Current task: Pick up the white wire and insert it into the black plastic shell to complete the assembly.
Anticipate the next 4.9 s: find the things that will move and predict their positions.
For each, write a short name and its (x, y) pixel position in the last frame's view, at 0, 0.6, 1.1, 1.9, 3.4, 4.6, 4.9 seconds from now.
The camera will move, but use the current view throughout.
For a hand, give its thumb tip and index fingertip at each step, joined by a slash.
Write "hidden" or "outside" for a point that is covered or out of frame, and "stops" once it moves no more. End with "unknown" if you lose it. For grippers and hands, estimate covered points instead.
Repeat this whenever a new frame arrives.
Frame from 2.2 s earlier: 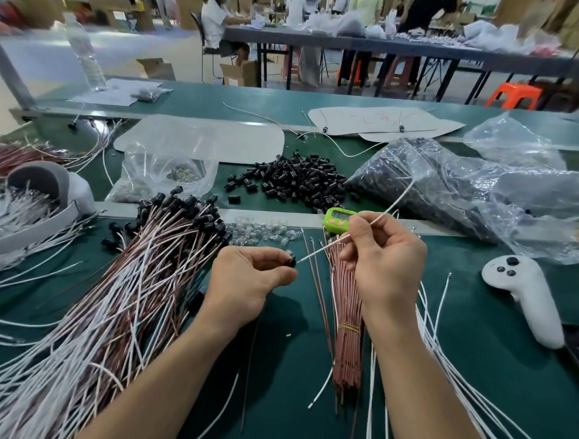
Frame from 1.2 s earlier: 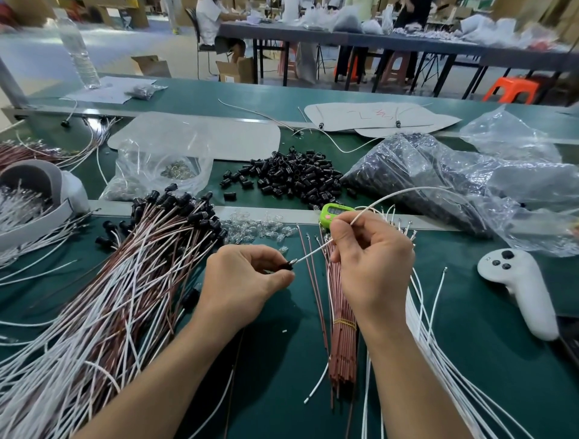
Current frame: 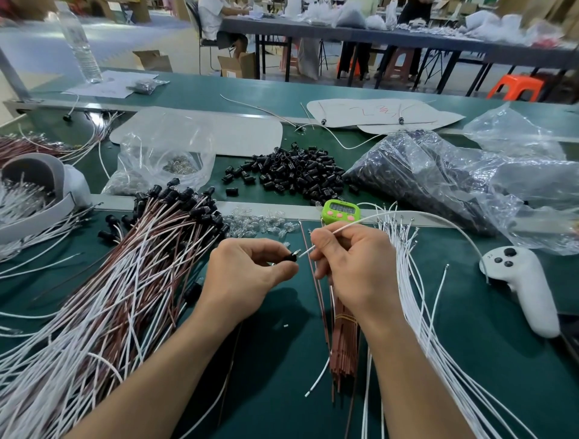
white wire: (407, 213) (413, 218) (426, 237) (447, 240) (439, 269) (292, 201) (296, 247)
black plastic shell: (290, 258) (293, 247) (289, 246) (292, 251) (292, 256) (267, 235) (240, 218)
brown wire: (233, 355) (243, 339) (245, 341) (244, 340) (248, 335) (252, 327) (247, 303)
left hand: (298, 266)/(293, 253) (298, 258)/(297, 246) (294, 255)/(293, 244) (297, 262)/(297, 249) (297, 261)/(296, 252) (271, 232)/(276, 237) (239, 214)/(245, 216)
right hand: (316, 226)/(313, 249) (313, 229)/(313, 258) (309, 227)/(303, 250) (327, 217)/(321, 249) (307, 240)/(309, 256) (282, 270)/(286, 281) (324, 267)/(338, 274)

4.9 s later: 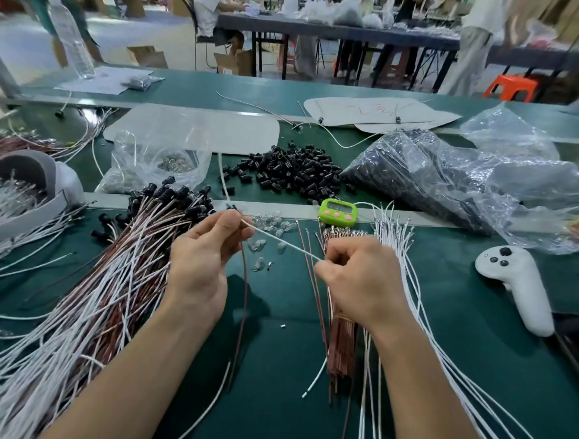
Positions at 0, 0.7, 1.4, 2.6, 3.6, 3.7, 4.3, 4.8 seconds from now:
white wire: (294, 247) (306, 258) (290, 271) (367, 310) (362, 309) (361, 308) (357, 312) (340, 313)
black plastic shell: (237, 217) (233, 216) (240, 216) (284, 242) (276, 247) (275, 247) (276, 251) (260, 249)
brown wire: (245, 303) (233, 305) (238, 305) hidden (254, 328) (253, 328) (254, 332) (247, 332)
left hand: (237, 213)/(242, 215) (237, 212)/(240, 214) (247, 216)/(251, 218) (296, 252)/(285, 235) (274, 235)/(276, 231) (276, 236)/(276, 232) (277, 239)/(279, 232) (263, 235)/(265, 230)
right hand: (323, 267)/(337, 274) (345, 262)/(349, 225) (298, 273)/(292, 274) (269, 253)/(261, 265) (266, 258)/(259, 257) (265, 256)/(259, 259) (266, 258)/(261, 262) (303, 243)/(292, 237)

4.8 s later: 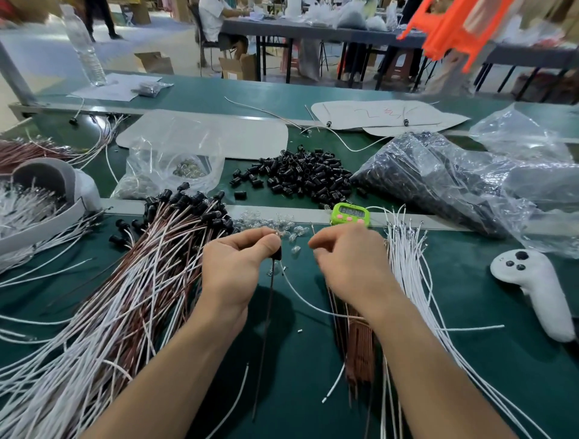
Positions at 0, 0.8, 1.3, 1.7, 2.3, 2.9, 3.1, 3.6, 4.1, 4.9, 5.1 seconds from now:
white wire: (357, 318) (357, 320) (360, 318) (355, 319) (347, 326) (348, 328) (346, 331) (349, 332) (355, 330) (380, 361) (379, 366)
black plastic shell: (276, 253) (293, 280) (295, 281) (295, 284) (294, 281) (292, 278) (288, 277) (295, 278) (298, 284) (300, 287) (303, 286)
brown wire: (265, 337) (258, 362) (257, 355) hidden hidden (267, 356) (266, 360) (277, 363) (272, 370) (271, 371) (270, 365)
small clear plastic insert: hidden (314, 245) (312, 259) (310, 262) (307, 262) (298, 247) (293, 244) (296, 246) (301, 254) (303, 260) (306, 259)
left hand: (279, 239)/(281, 235) (300, 263)/(308, 263) (303, 264)/(306, 259) (306, 265)/(308, 261) (308, 265)/(310, 268) (298, 258)/(301, 253) (294, 256)/(296, 255) (303, 259)/(303, 253) (301, 269)/(302, 263) (301, 273)/(304, 263) (301, 273)/(312, 261)
right hand: (317, 247)/(306, 241) (323, 243)/(317, 243) (320, 251)/(310, 252) (315, 254)/(308, 259) (313, 257)/(306, 263) (309, 254)/(304, 255) (294, 267)/(290, 269) (295, 266)/(298, 267) (298, 274)/(303, 275) (299, 279)/(308, 280) (300, 276)/(309, 280)

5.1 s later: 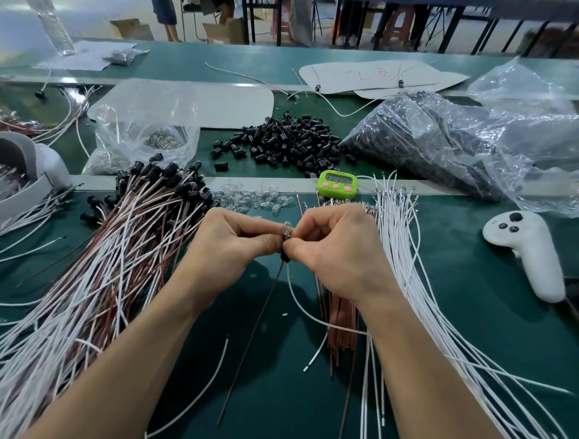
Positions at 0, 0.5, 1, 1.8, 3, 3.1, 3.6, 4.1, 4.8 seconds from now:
white wire: (364, 333) (365, 339) (366, 339) (374, 348) (378, 361) (377, 353) (379, 354) (382, 356) (367, 391)
black plastic shell: (285, 256) (290, 252) (287, 254) (288, 251) (288, 261) (288, 255) (293, 253) (291, 262) (288, 285)
brown wire: (252, 337) (257, 330) (254, 335) (288, 342) (277, 348) (280, 347) (285, 345) (279, 346) (249, 366)
small clear plastic insert: (288, 228) (291, 224) (290, 222) (285, 218) (293, 225) (289, 220) (292, 217) (296, 228) (300, 249)
left hand: (283, 243)/(293, 229) (284, 237)/(295, 225) (291, 230)/(293, 226) (281, 225)/(287, 225) (293, 232)/(293, 235) (290, 225)/(292, 228) (291, 223)/(296, 224) (291, 234)/(299, 235) (296, 256)/(298, 263)
right hand: (282, 246)/(291, 250) (286, 241)/(295, 246) (284, 241)/(292, 247) (287, 239)/(291, 242) (288, 244)/(293, 242) (288, 237)/(291, 238) (292, 236)/(296, 238) (288, 246)/(295, 247) (289, 267)/(293, 245)

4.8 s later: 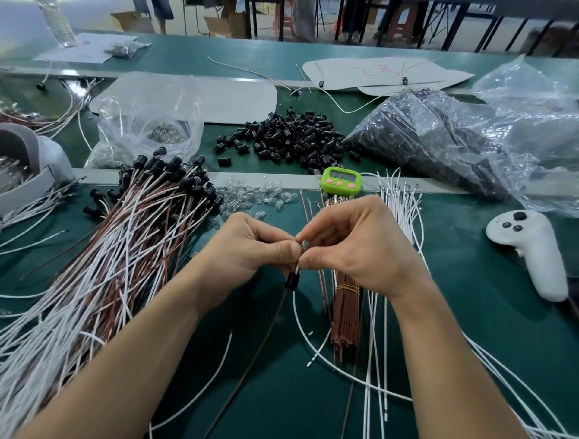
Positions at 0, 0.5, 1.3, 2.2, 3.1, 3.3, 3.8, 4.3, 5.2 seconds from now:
white wire: (371, 386) (374, 385) (372, 369) (323, 347) (322, 358) (317, 354) (315, 363) stops
black plastic shell: (292, 281) (295, 274) (305, 244) (292, 222) (297, 227) (292, 228) (293, 235) (295, 238) (300, 236)
brown wire: (253, 360) (251, 359) (250, 324) (231, 316) (229, 324) (232, 312) (224, 311) stops
small clear plastic insert: (305, 245) (310, 235) (325, 216) (304, 221) (307, 221) (305, 224) (300, 232) (304, 236) (306, 234)
left hand: (300, 252)/(302, 259) (301, 261)/(308, 256) (307, 261)/(314, 246) (287, 232)/(294, 220) (291, 233)/(298, 230) (287, 237)/(287, 232) (286, 240)/(293, 241) (288, 246)/(295, 241) (297, 237)/(292, 256)
right hand: (294, 263)/(297, 240) (300, 252)/(304, 238) (314, 226)/(319, 217) (305, 222)/(300, 213) (309, 209)/(300, 217) (300, 214)/(293, 220) (300, 224)/(292, 229) (305, 226)/(295, 232) (306, 230)/(298, 228)

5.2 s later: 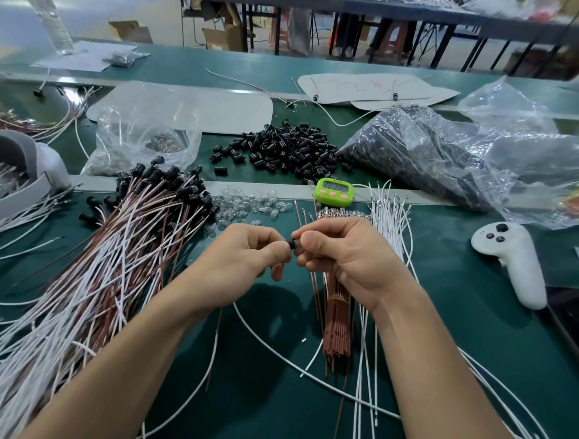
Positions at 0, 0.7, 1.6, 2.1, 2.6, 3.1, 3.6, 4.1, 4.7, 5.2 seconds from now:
white wire: (306, 373) (290, 374) (287, 367) (284, 362) (278, 369) (277, 374) (277, 373) (276, 375) (267, 381) (252, 379)
black plastic shell: (293, 244) (293, 231) (286, 236) (292, 227) (286, 231) (293, 239) (285, 241) (291, 241) (289, 244) (262, 222)
brown wire: (220, 319) (218, 319) (231, 308) (221, 317) (216, 326) (215, 323) (210, 331) (206, 328) (207, 319) (208, 312)
small clear plastic insert: (299, 243) hidden hidden hidden hidden hidden hidden (263, 282) stops
left hand: (291, 245)/(286, 264) (285, 235)/(292, 247) (279, 247)/(292, 249) (286, 233)/(293, 246) (278, 243)/(283, 252) (282, 250)/(285, 261) (279, 250)/(281, 262) (289, 251)/(289, 257) (282, 243)/(292, 249) (260, 229)/(262, 216)
right hand: (299, 239)/(291, 237) (299, 215)/(295, 232) (308, 237)/(296, 228) (288, 232)/(285, 229) (282, 236)/(278, 235) (288, 242)/(282, 234) (284, 245)/(276, 244) (289, 247)/(284, 241) (282, 251)/(280, 241) (263, 282)/(249, 272)

